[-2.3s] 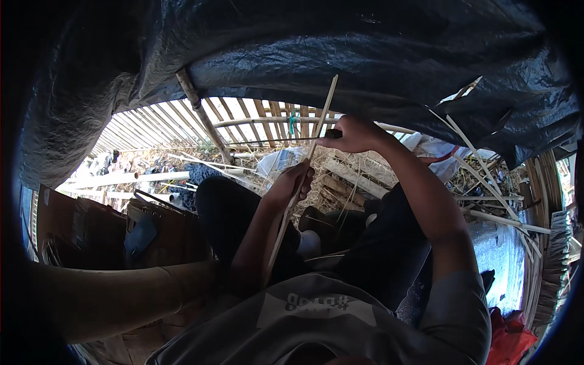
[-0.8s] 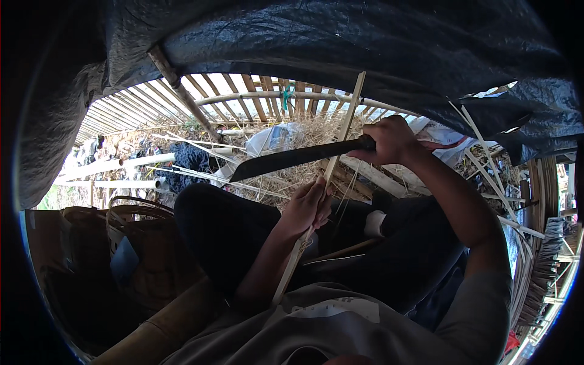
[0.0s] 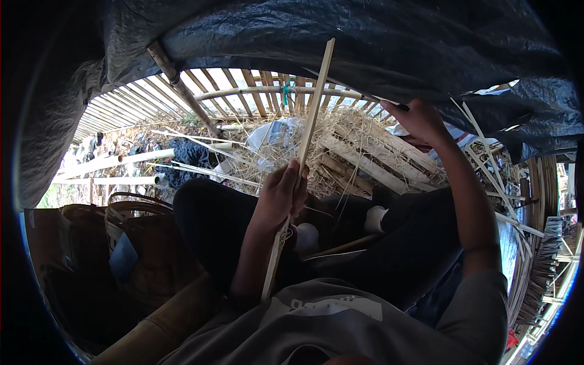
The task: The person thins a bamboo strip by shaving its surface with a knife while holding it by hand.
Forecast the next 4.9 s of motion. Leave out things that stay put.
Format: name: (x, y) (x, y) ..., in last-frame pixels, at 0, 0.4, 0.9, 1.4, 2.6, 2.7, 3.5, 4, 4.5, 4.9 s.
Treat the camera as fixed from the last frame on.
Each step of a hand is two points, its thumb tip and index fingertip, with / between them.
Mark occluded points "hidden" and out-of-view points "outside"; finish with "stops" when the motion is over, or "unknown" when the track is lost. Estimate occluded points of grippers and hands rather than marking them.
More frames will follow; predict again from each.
thin bamboo strip: (302, 162) (307, 164) (318, 166) (329, 181) (348, 190) (349, 191) (351, 189) (354, 184) (342, 183) (350, 186)
long knife with dark handle: (363, 93) (366, 63) (332, 96) (369, 74) (392, 79) (393, 79) (396, 71) (400, 64) (366, 101) (387, 78)
left hand: (293, 160)/(307, 177) (302, 164)/(307, 173) (315, 174)/(318, 180) (324, 173)/(332, 190) (340, 189)/(344, 211) (341, 190)/(346, 212) (341, 192)/(345, 212) (342, 188)/(347, 210) (333, 185)/(339, 203) (338, 190)/(342, 210)
right hand: (383, 105)/(405, 119) (385, 109)/(405, 128) (363, 116)/(372, 117) (384, 78)/(401, 106) (407, 91)/(421, 117) (409, 90)/(421, 115) (413, 83)/(423, 110) (415, 76)/(415, 96) (385, 103)/(400, 121) (403, 89)/(415, 117)

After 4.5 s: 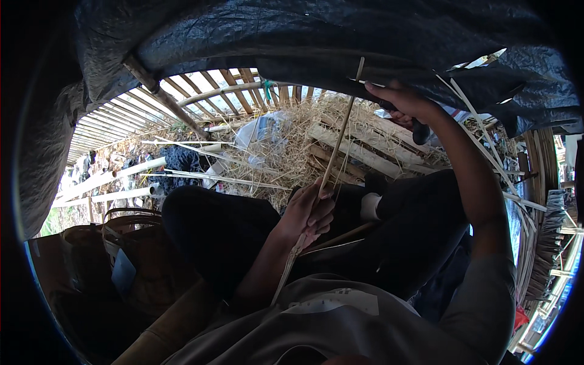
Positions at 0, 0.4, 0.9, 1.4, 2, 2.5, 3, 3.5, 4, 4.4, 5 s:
thin bamboo strip: (327, 175) (334, 177) (324, 174) (314, 171) (322, 175) (330, 177) (338, 183) (340, 184) (316, 172) (321, 177) (328, 177)
long knife with dark handle: (347, 86) (367, 60) (350, 71) (329, 80) (347, 80) (361, 72) (370, 65) (373, 70) (313, 113) (343, 71) (355, 64)
right hand: (367, 86)/(385, 103) (384, 69)/(401, 98) (367, 76)/(386, 100) (350, 85)/(371, 114) (366, 90)/(387, 117) (380, 79)/(396, 103) (388, 74)/(400, 94) (392, 80)/(406, 106) (344, 112)/(370, 134) (363, 91)/(385, 117) (372, 79)/(394, 104)

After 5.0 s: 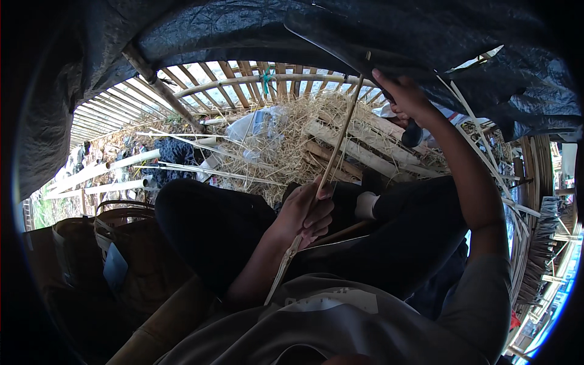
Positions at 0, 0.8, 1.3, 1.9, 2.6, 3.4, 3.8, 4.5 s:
thin bamboo strip: (327, 172) (317, 167) (320, 158) (318, 158) (336, 174) (300, 165) (304, 178) (300, 165)
long knife with dark handle: (356, 60) (342, 70) (333, 65) (388, 28) (405, 44) (344, 82) (332, 112) (314, 110)
left hand: (316, 178)/(322, 198) (306, 171)/(315, 188) (313, 170)/(321, 187) (296, 207)/(314, 226) (296, 221)/(325, 232) (282, 177)/(293, 199) (295, 186)/(300, 204) (294, 164)/(299, 180)
right hand: (373, 76)/(394, 102) (361, 85)/(376, 106) (335, 105)/(353, 112) (352, 70)/(354, 68) (381, 75)/(375, 77) (377, 114)/(380, 102) (358, 134)/(366, 126) (342, 131)/(360, 130)

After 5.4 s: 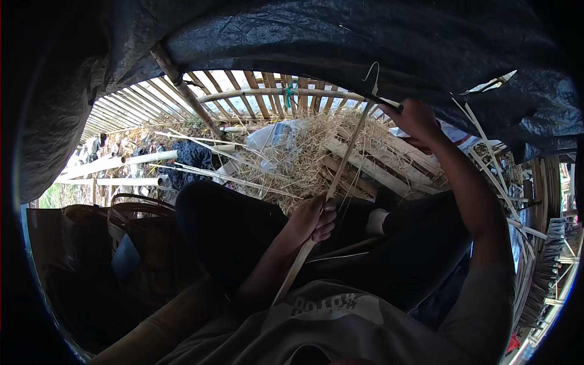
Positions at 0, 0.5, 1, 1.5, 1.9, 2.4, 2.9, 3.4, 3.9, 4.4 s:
thin bamboo strip: (332, 189) (328, 184) (327, 184) (317, 183) (314, 188) (321, 191) (326, 196) (321, 186) (321, 186) (326, 184)
long knife with dark handle: (365, 93) (313, 163) (336, 119) (403, 91) (391, 99) (301, 181) (371, 94) (324, 133) (311, 145) (358, 93)
left hand: (326, 193)/(326, 208) (322, 192)/(325, 203) (319, 188)/(323, 204) (306, 197)/(309, 214) (307, 193)/(310, 207) (312, 192)/(318, 211) (316, 201)/(319, 221) (311, 188)/(316, 209) (315, 199)/(314, 209) (320, 199)/(320, 206)
right hand: (382, 110)/(400, 115) (342, 179)/(371, 174) (363, 132)/(380, 124) (414, 106)/(428, 105) (405, 111)/(424, 137) (329, 192)/(359, 185) (385, 103)/(405, 115) (350, 151)/(375, 167) (340, 156)/(366, 150) (381, 118)/(399, 134)

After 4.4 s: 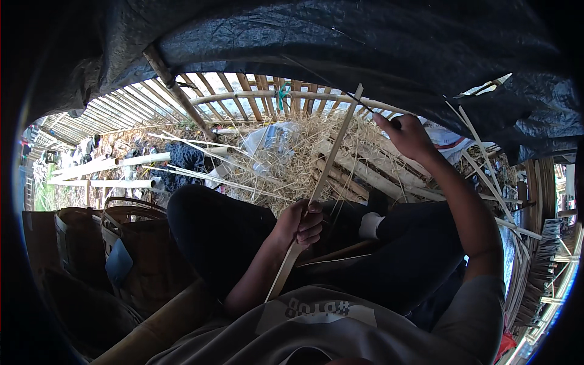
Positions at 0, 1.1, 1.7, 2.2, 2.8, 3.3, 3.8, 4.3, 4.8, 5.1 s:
thin bamboo strip: (318, 188) (315, 188) (308, 185) (319, 195) (302, 184) (325, 191) (329, 191) (315, 193) stops
long knife with dark handle: (351, 97) (298, 169) (305, 150) (364, 87) (377, 100) (300, 166) (330, 121) (393, 93) (295, 183) (297, 182)
left hand: (313, 203)/(312, 210) (303, 194)/(311, 215) (299, 190)/(310, 208) (306, 203)/(314, 224) (295, 196)/(296, 207) (318, 213)/(311, 218) (320, 211)/(317, 220) (306, 197)/(310, 221) (308, 200)/(311, 223) (303, 198)/(309, 221)
right hand: (374, 121)/(392, 138) (329, 182)/(358, 180) (335, 161)/(362, 156) (382, 102)/(399, 110) (399, 119)/(413, 152) (336, 174)/(359, 161) (357, 133)/(376, 124) (408, 108)/(418, 115) (329, 198)/(352, 193) (327, 192)/(350, 181)

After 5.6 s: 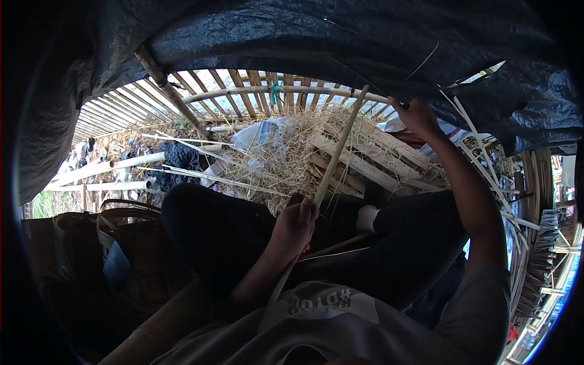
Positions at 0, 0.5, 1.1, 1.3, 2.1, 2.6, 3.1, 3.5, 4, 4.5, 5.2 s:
thin bamboo strip: (322, 189) (322, 193) (310, 183) (308, 182) (324, 178) (311, 180) (316, 181) (318, 182) (318, 183) (286, 170) (310, 185)
long knife with dark handle: (378, 89) (295, 189) (283, 181) (283, 179) (396, 79) (386, 93) (378, 126) (382, 138) (399, 102) (384, 100) (277, 190)
left hand: (307, 197)/(315, 222) (308, 198)/(316, 221) (295, 188)/(307, 213) (292, 188)/(306, 208) (298, 201)/(312, 225) (294, 193)/(305, 213) (298, 195)/(307, 217) (300, 196)/(309, 218) (301, 197)/(311, 218) (276, 190)/(281, 202) (304, 199)/(306, 208)
right hand: (389, 100)/(406, 114) (329, 200)/(352, 189) (324, 185)/(345, 169) (324, 181)/(345, 163) (407, 94)/(422, 104) (403, 105)/(417, 119) (399, 131)/(422, 138) (402, 136)/(419, 149) (414, 107)/(422, 127) (415, 120)/(429, 143) (316, 201)/(338, 196)

